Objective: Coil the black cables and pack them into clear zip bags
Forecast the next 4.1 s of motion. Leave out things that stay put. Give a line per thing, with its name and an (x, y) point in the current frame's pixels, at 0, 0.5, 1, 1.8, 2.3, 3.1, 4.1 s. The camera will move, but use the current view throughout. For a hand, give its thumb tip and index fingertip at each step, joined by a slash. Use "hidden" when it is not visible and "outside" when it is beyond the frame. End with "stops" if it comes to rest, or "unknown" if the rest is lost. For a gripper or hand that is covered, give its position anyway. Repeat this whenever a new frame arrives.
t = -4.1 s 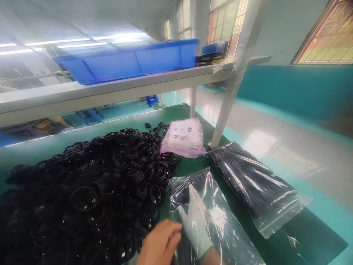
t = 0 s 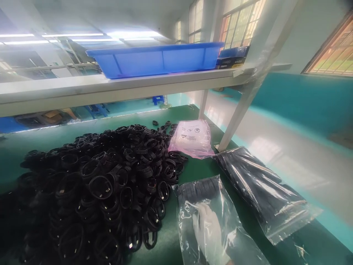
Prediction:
clear zip bag: hidden (213, 219) (212, 217) (215, 224) (221, 227) (222, 225) (224, 229)
stack of coiled black cables: (199, 191) (200, 189) (201, 188) (198, 190) (201, 193) (202, 191) (206, 188)

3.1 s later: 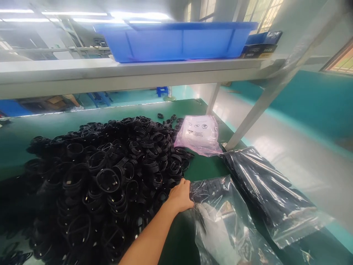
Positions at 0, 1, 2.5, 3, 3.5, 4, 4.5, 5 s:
clear zip bag: (227, 225) (231, 228) (244, 258) stops
stack of coiled black cables: (208, 189) (212, 186) (215, 194) stops
left hand: (194, 206)/(192, 184) (200, 192)/(198, 179) (155, 239)/(161, 233) (148, 264)/(156, 260) outside outside outside outside

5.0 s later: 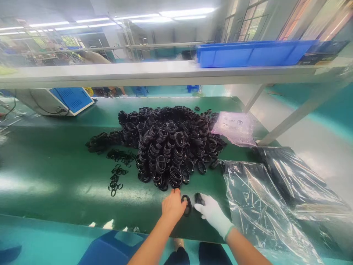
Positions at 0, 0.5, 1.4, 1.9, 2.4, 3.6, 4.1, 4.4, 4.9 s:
stack of coiled black cables: (199, 201) (196, 203) (195, 204) (194, 203) (194, 202) (194, 203) (191, 204) (191, 204) (190, 202)
left hand: (187, 206)/(184, 196) (194, 217)/(192, 193) (190, 199)/(187, 204) (188, 198)/(187, 203) (180, 194)/(180, 196) (176, 200)/(172, 198) (183, 218)/(184, 193) (186, 220)/(184, 195) (172, 193)/(178, 187)

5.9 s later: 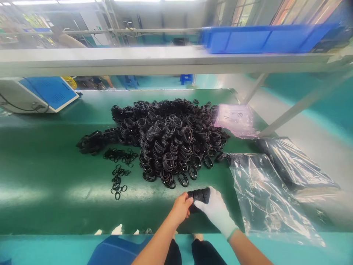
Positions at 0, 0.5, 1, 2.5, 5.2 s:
stack of coiled black cables: (199, 198) (198, 198) (198, 198) (211, 195) (256, 188)
left hand: (194, 198)/(192, 203) (188, 213)/(189, 188) (190, 211)/(191, 189) (205, 202)/(204, 183) unknown
right hand: (199, 201)/(211, 187) (197, 204)/(212, 187) (198, 198)/(213, 187) (211, 206)/(226, 190) unknown

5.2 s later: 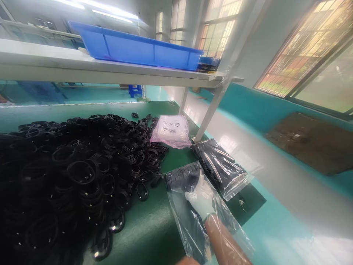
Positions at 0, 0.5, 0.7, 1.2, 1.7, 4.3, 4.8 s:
clear zip bag: hidden (200, 211) (202, 211) (202, 210) (201, 206) (208, 201) (208, 202)
stack of coiled black cables: (190, 215) (190, 215) (190, 215) hidden hidden (201, 194) (200, 192)

